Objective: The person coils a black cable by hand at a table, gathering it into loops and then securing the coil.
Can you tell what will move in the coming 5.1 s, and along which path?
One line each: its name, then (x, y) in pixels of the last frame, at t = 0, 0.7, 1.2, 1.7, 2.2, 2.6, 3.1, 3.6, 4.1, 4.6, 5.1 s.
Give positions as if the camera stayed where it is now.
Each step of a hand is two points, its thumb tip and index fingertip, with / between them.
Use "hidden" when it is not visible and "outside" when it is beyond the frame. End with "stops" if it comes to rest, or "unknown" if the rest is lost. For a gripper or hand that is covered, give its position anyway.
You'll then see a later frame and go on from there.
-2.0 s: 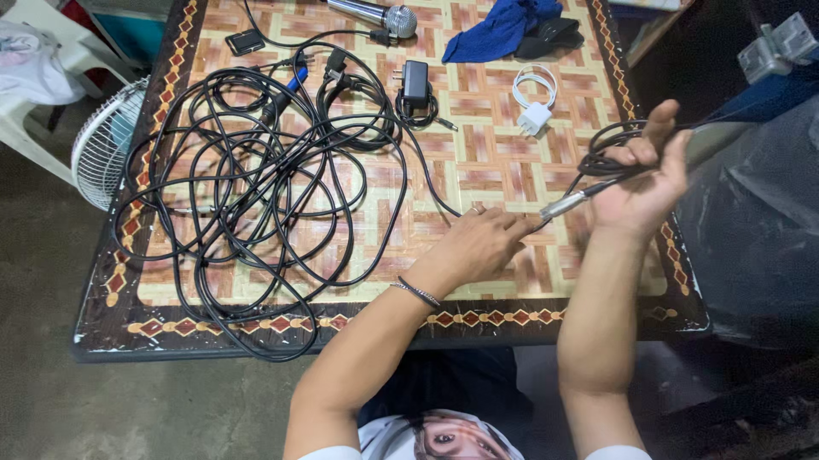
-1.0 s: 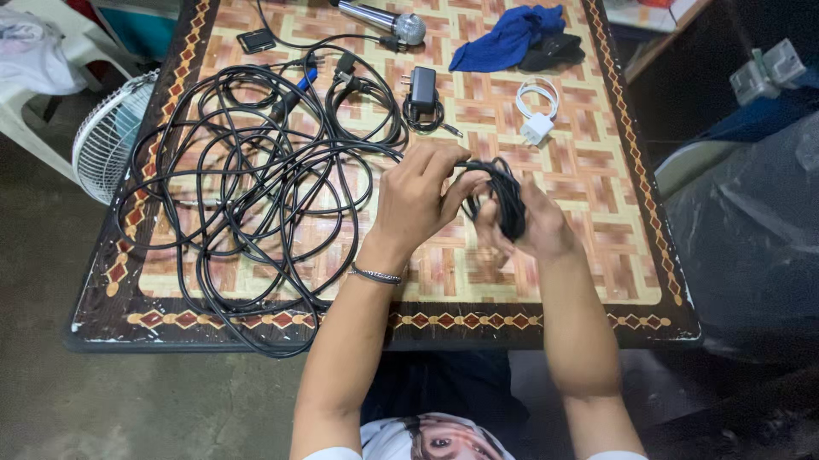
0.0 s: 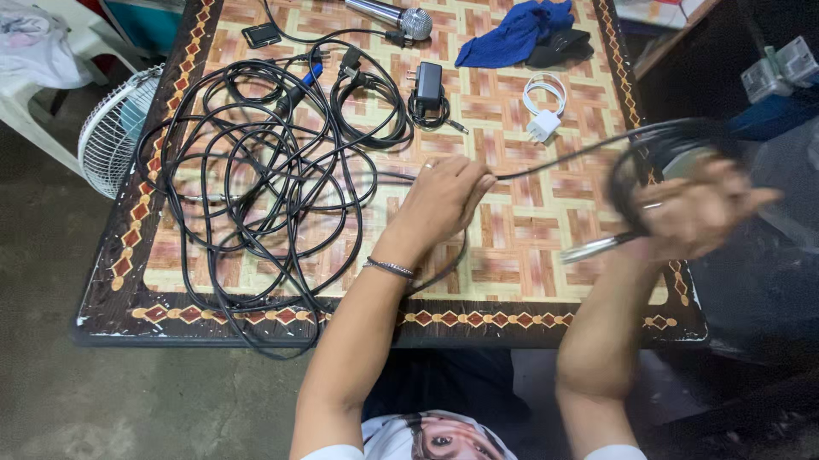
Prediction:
long black audio cable with silver plug: (665, 172) (640, 151) (606, 156) (578, 164) (522, 176) (521, 210) (655, 176) (630, 158) (617, 159) (583, 157) (510, 206)
left hand: (490, 182)/(482, 178) (529, 241)/(503, 243) (527, 261)/(495, 256) (520, 282)/(509, 261) (517, 222)/(510, 194) (512, 211)/(483, 187) (504, 196)/(491, 183) (516, 235)/(522, 209) (517, 254)/(524, 233) (518, 287)/(532, 259) (504, 215)/(500, 180)
right hand: (762, 199)/(716, 193) (713, 154)/(682, 142) (689, 134)/(661, 131) (636, 135)/(619, 131) (535, 173)/(510, 166) (534, 240)/(513, 223) (758, 200)/(721, 188) (720, 145)/(684, 142) (660, 144)/(633, 132) (588, 154)/(573, 139) (510, 244)/(489, 213)

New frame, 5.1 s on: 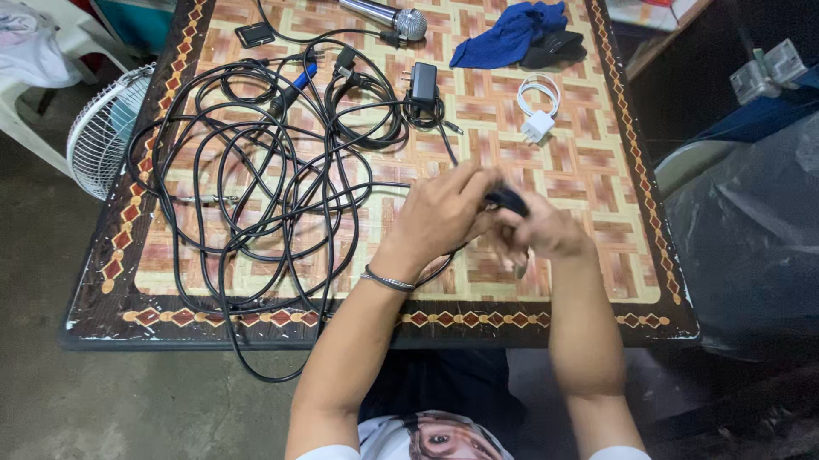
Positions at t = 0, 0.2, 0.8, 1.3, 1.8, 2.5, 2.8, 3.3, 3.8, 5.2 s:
long black audio cable with silver plug: (507, 204) (516, 216) (658, 184) (640, 153) (575, 151) (506, 231) (525, 229) (576, 219) (681, 170) (501, 202)
left hand: (501, 213)/(496, 178) (508, 213)/(492, 188) (501, 197)/(492, 199) (513, 219)/(521, 192) (523, 233)/(524, 217) (503, 217)/(490, 201) (508, 212)/(489, 191) (500, 191)/(484, 183) (491, 192)/(476, 190) (508, 225)/(488, 198)
right hand: (508, 242)/(486, 212) (519, 248)/(502, 231) (766, 207)/(732, 208) (724, 157)/(691, 143) (547, 158)/(550, 139) (485, 267)/(473, 246) (530, 270)/(516, 252) (615, 255)/(582, 224) (800, 196)/(762, 186) (482, 248)/(471, 204)

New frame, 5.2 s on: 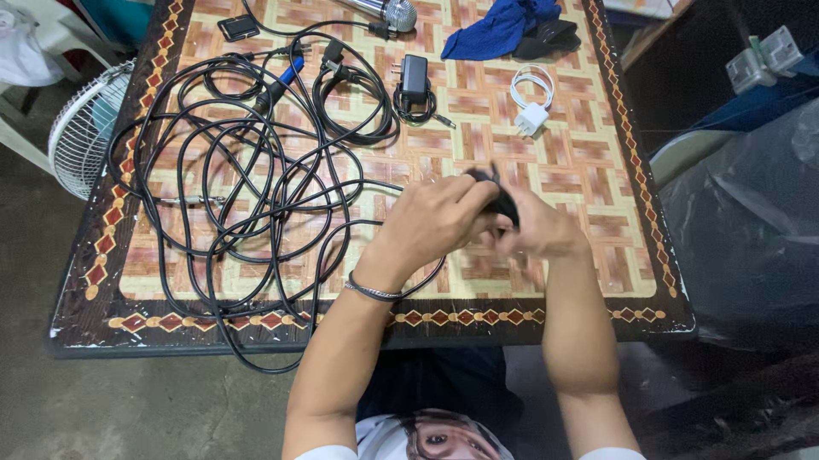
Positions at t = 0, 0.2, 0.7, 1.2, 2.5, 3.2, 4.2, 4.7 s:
long black audio cable with silver plug: (496, 201) (509, 214) (622, 200) (643, 157) (560, 156) (489, 181) (541, 230) (566, 220)
left hand: (504, 223)/(484, 197) (506, 228)/(483, 202) (500, 205)/(488, 190) (507, 214)/(486, 212) (500, 257)/(495, 241) (503, 227)/(479, 212) (496, 196)/(475, 180) (481, 181)/(464, 177)
right hand: (478, 247)/(466, 203) (487, 257)/(489, 234) (697, 228)/(650, 232) (729, 156)/(695, 152) (628, 123)/(599, 129) (515, 205)/(478, 182) (556, 277)/(534, 258) (595, 217)/(557, 198)

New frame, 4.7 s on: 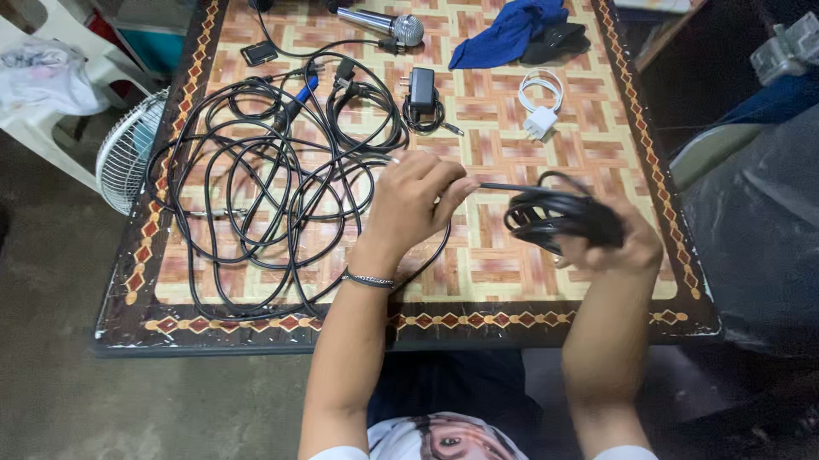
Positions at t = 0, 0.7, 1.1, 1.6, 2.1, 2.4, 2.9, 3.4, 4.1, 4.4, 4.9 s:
long black audio cable with silver plug: (563, 218) (652, 149) (613, 152) (499, 175) (496, 226) (510, 216) (602, 223) (663, 150) (474, 184) (472, 203) (492, 217)
left hand: (475, 183)/(459, 179) (511, 225)/(489, 228) (519, 247)/(499, 240) (499, 210)/(477, 193) (499, 214)/(472, 191) (495, 204)/(480, 181) (493, 209)/(478, 200) (499, 218)/(481, 213) (507, 239)/(492, 220) (485, 227)/(465, 212) (492, 220)/(472, 196)
right hand: (596, 215)/(558, 198) (743, 150)/(707, 141) (646, 134)/(631, 121) (525, 187)/(487, 165) (489, 265)/(479, 234) (502, 254)/(493, 237) (668, 236)/(618, 214) (751, 156)/(714, 151) (504, 170)/(471, 179) (484, 240)/(469, 222) (476, 252)/(465, 237)

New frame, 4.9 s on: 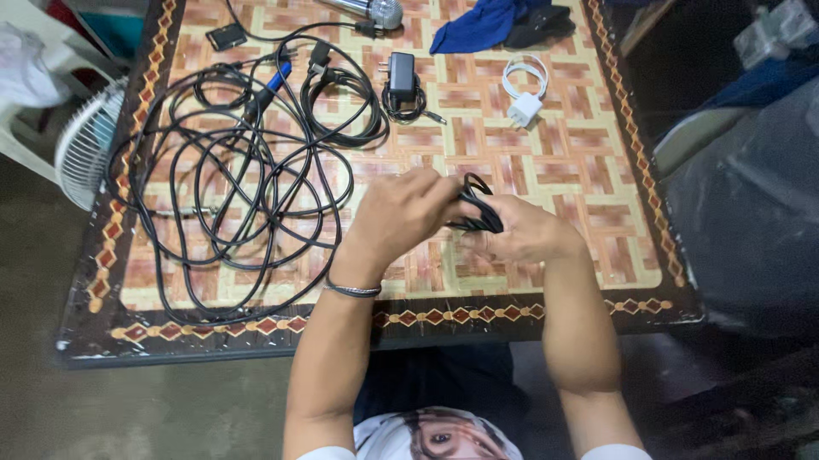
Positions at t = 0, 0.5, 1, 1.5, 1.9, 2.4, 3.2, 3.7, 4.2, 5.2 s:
long black audio cable with silver plug: (475, 208) (498, 208) (601, 161) (554, 144) (477, 164) (470, 237) (628, 177) (585, 148) (500, 153) (481, 219)
small coiled black power cord: (343, 105) (343, 105) (343, 105) (343, 105) (343, 105) (343, 105) (357, 145) (369, 156) stops
left hand: (474, 212)/(453, 188) (457, 187)/(436, 180) (476, 200)/(470, 186) (474, 226)/(476, 215) (480, 225)/(483, 210) (480, 227)/(460, 185) (442, 179)/(420, 179) (488, 222)/(471, 218) (497, 250)/(487, 237) (487, 250)/(456, 207)
right hand: (460, 245)/(449, 229) (505, 246)/(485, 219) (711, 165)/(652, 136) (607, 128)/(569, 110) (489, 177)/(473, 160) (492, 288)/(459, 249) (739, 195)/(689, 194) (664, 143)/(624, 133) (472, 178)/(478, 162) (483, 262)/(462, 225)

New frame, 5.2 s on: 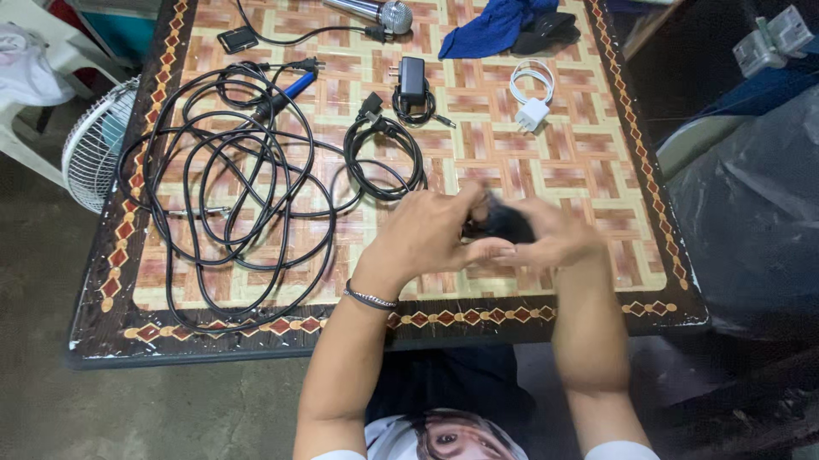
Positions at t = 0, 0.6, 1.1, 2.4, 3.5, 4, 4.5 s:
long black audio cable with silver plug: (499, 222) (626, 172) (562, 176) (513, 195) (505, 214) (496, 212) (512, 211)
left hand: (507, 252)/(476, 210) (490, 202)/(474, 194) (407, 137)/(395, 155) (492, 197)/(484, 149) (467, 165)/(465, 169) (460, 167)/(456, 169) (472, 173)/(467, 175)
right hand: (498, 264)/(477, 228) (683, 151)/(678, 170) (637, 158)/(602, 171) (516, 198)/(504, 195) (527, 254)/(495, 236) (511, 247)/(488, 231) (532, 247)/(504, 230)

